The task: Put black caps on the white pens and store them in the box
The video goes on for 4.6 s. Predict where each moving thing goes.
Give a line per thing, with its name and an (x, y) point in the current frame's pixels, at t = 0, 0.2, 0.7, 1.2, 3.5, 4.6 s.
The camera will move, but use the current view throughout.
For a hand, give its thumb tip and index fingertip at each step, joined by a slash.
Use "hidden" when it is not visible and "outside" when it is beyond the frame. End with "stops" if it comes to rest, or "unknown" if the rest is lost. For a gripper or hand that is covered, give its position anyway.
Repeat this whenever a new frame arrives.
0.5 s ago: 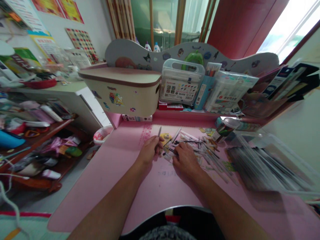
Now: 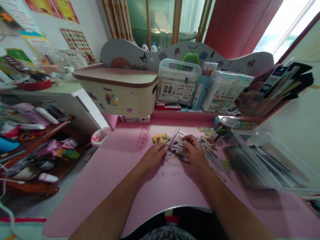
white pen: (166, 145) (167, 145) (171, 150) (172, 148) hidden hidden
left hand: (171, 148)/(171, 153) (172, 151)/(174, 156) (170, 154)/(174, 158) (171, 151)/(172, 155) (155, 140)/(158, 133) (151, 140)/(154, 135)
right hand: (182, 143)/(183, 142) (183, 142)/(184, 141) (179, 145)/(178, 145) (177, 144)/(178, 143) unknown

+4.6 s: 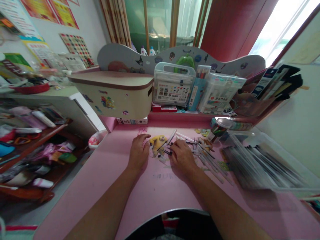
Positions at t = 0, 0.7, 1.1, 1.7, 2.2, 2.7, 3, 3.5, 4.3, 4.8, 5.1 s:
white pen barrel: hidden hidden hidden hidden hidden (145, 142) (138, 135) (145, 140) (156, 148) (144, 140) (144, 141)
thin black pen refill: (162, 145) (162, 145) (162, 145) (162, 145) (162, 145) (162, 145) (162, 145) (162, 145) (175, 140) (165, 142) (161, 149)
left hand: (147, 142)/(151, 137) (148, 142)/(152, 138) (150, 143)/(154, 139) (150, 144)/(155, 140) (155, 145)/(159, 141) (154, 141)/(158, 139) (141, 135)/(145, 134) (155, 154)/(153, 155) (165, 155)/(162, 157) (144, 136)/(147, 139) (138, 135)/(142, 138)
right hand: (171, 153)/(169, 152) (169, 151)/(166, 143) (168, 152)/(165, 145) (169, 156)/(166, 152) (170, 151)/(167, 147) (161, 164)/(158, 156) (159, 182)/(159, 184) (176, 157)/(175, 158) (168, 152)/(166, 152) (170, 155)/(167, 150) (172, 162)/(165, 153)

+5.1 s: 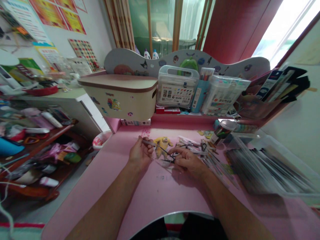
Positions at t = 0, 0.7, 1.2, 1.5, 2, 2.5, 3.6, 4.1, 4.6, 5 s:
white pen barrel: (148, 143) (162, 149) (151, 140) (152, 141) (156, 144) (160, 145) (161, 147) stops
left hand: (142, 137)/(146, 140) (160, 143)/(163, 147) (147, 138)/(151, 140) (147, 139)/(151, 140) (153, 141)/(155, 142) (158, 142)/(160, 143) (164, 145)/(166, 145) stops
right hand: (175, 164)/(168, 155) (176, 155)/(176, 153) (178, 155)/(175, 157) (177, 159)/(173, 159) (176, 161)/(173, 161) (176, 153)/(173, 152) (176, 152)/(176, 151) stops

